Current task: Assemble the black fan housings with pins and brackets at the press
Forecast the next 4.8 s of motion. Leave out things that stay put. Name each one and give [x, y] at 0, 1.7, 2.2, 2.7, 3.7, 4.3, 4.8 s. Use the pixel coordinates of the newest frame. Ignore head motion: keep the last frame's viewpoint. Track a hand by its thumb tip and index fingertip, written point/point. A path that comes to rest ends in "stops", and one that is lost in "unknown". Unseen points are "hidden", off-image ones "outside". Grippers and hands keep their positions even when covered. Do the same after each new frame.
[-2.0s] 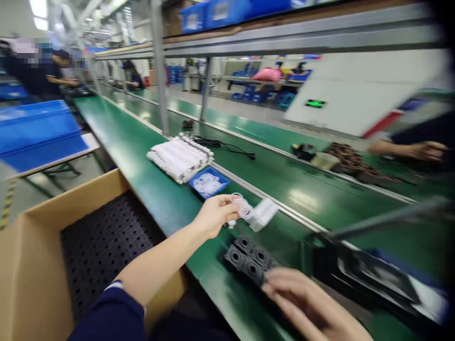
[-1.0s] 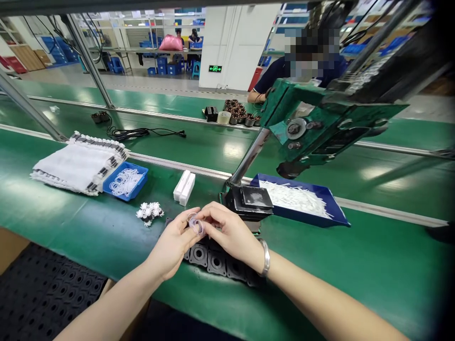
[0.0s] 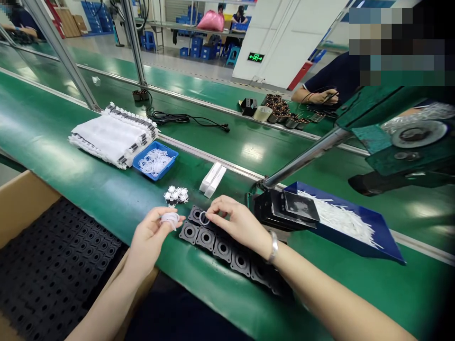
bunch of translucent sealing rings: [170, 220] hidden hidden [209, 260] [214, 246] [221, 238] [214, 238]
left hand: [177, 218]/[177, 212] [191, 243]/[200, 240] unknown

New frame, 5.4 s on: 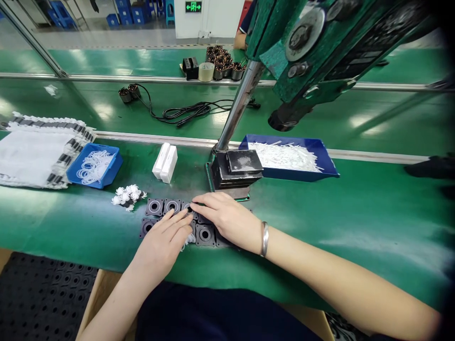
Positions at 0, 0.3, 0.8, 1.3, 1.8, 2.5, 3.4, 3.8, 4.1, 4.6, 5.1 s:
bunch of translucent sealing rings: [189, 241] [187, 230] [203, 243] [210, 245] [209, 233] [233, 244] [228, 235] [223, 229] [249, 245] [251, 246] [208, 239]
left hand: [179, 233]/[193, 232] [181, 226]/[191, 222] [193, 234]/[206, 234] [200, 236]/[213, 237] [205, 228]/[212, 222] [223, 235]/[233, 236] [224, 231]/[234, 225] [219, 225]/[231, 220] [239, 234]/[256, 235] [241, 235]/[255, 236] [210, 233]/[217, 228]
right hand: [208, 210]/[191, 208] [201, 227]/[200, 222] [212, 210]/[215, 214] [229, 214]/[213, 205] [234, 221]/[237, 224] [250, 215]/[231, 205] [251, 232]/[253, 229] [262, 214]/[264, 220] [255, 215]/[258, 221] [257, 201]/[254, 200] [224, 236]/[227, 240]

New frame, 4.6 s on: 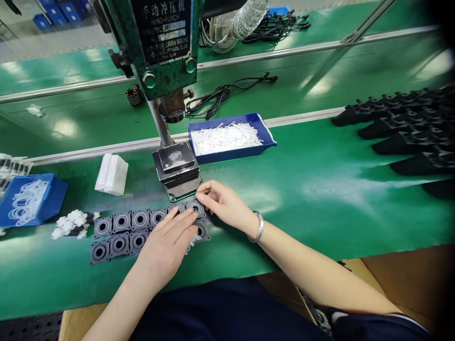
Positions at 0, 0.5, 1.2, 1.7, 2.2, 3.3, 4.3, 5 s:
bunch of translucent sealing rings: [193, 242] [150, 249] [92, 295] [101, 289] [98, 292] [117, 287] [134, 278] [124, 279]
left hand: [183, 235]/[198, 231] [152, 243]/[158, 235] [84, 293]/[94, 281] [98, 288]/[107, 276] [96, 287]/[104, 277] [112, 282]/[123, 270] [131, 275]/[141, 265] [123, 273]/[129, 260]
right hand: [198, 194]/[199, 193] [161, 243]/[166, 246] [95, 255]/[102, 254] [108, 252]/[96, 250] [117, 244]/[107, 236] [121, 241]/[126, 243] [140, 255]/[137, 241] [138, 257]/[142, 260]

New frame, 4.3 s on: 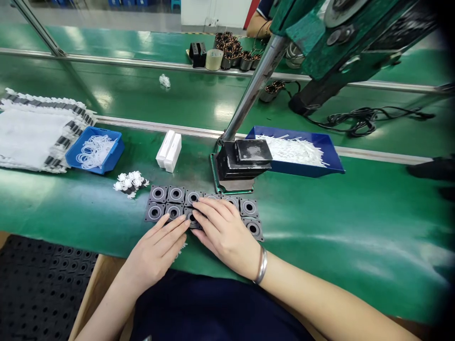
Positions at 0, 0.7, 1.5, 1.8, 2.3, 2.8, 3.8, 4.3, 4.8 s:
bunch of translucent sealing rings: [182, 247] [184, 244] [190, 247] [193, 245] [201, 245] [215, 249] [225, 248] [236, 256] [234, 251]
left hand: [178, 243]/[189, 238] [183, 238]/[191, 229] [186, 243]/[198, 238] [191, 238]/[200, 232] [196, 242]/[209, 234] [210, 249]/[219, 243] [221, 242]/[232, 236] [229, 251]/[240, 246] [229, 247]/[238, 243]
right hand: [195, 229]/[192, 215] [206, 229]/[208, 232] [213, 220]/[199, 214] [211, 244]/[210, 236] [227, 219]/[227, 224] [232, 217]/[218, 212] [242, 246]/[242, 240] [245, 216]/[246, 220] [268, 222]/[254, 211]

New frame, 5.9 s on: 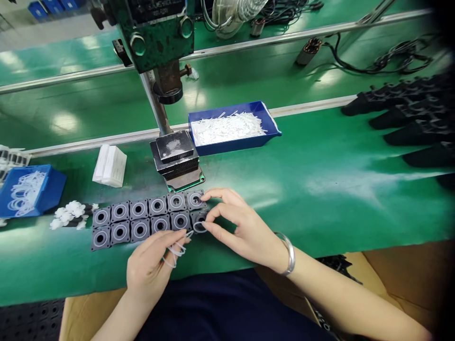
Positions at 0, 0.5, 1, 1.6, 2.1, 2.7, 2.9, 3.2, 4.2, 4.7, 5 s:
bunch of translucent sealing rings: [176, 250] [202, 253] hidden hidden [183, 255] [181, 255] [177, 264] [159, 271] hidden hidden hidden
group of black square housings: [150, 219] [150, 219] [150, 219] [150, 219] [150, 219] [150, 219] [150, 219] [150, 219] [150, 219] [151, 227] [154, 239]
left hand: [179, 242]/[187, 232] [197, 251]/[207, 243] [197, 250]/[206, 242] [196, 250]/[205, 243] [177, 250]/[188, 243] [175, 251]/[185, 244] [168, 256]/[182, 251] [149, 261]/[164, 255] outside [142, 253]/[130, 206] [152, 260]/[139, 215]
right hand: [208, 221]/[210, 225] [216, 213]/[202, 208] [223, 223]/[203, 211] [228, 227]/[208, 219] [222, 227]/[204, 218] [202, 226]/[190, 211] [194, 245]/[195, 193] [191, 241]/[185, 189] [200, 206]/[193, 187] [174, 247]/[158, 209] [177, 250]/[159, 223]

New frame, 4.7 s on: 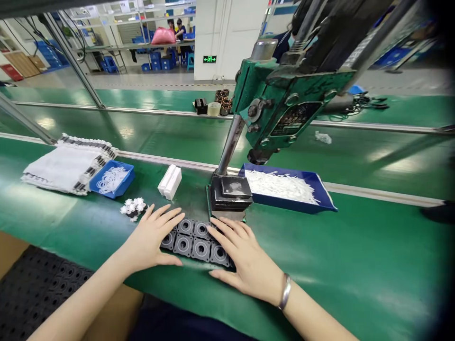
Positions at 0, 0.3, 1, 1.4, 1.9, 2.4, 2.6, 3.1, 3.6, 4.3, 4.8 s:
group of black square housings: [196, 242] [196, 254] stops
bunch of black rotors with white impellers: [134, 207] [134, 207] [135, 208] [136, 217] [148, 221] [160, 231] [176, 239] [194, 263] [200, 261] stops
single black rotor with white impeller: hidden hidden hidden hidden hidden hidden hidden [215, 269] [223, 265] [227, 264] [257, 248]
left hand: [180, 263]/[185, 216] [186, 274]/[188, 227] [142, 212]/[123, 189] [142, 218]/[129, 193] [138, 209]/[150, 200] [154, 218]/[170, 210] [172, 227]/[177, 214] [215, 271]/[201, 236] [221, 267]/[206, 237] [222, 264]/[206, 237] [209, 260]/[201, 230]
right hand: [212, 271]/[209, 229] [213, 276]/[205, 242] [239, 255]/[234, 229] [250, 252]/[244, 230] [258, 255]/[252, 236] [248, 263]/[241, 246] [241, 271]/[234, 252] [210, 285]/[215, 260] [223, 278]/[226, 268] [226, 276]/[228, 262] [255, 250]/[246, 239]

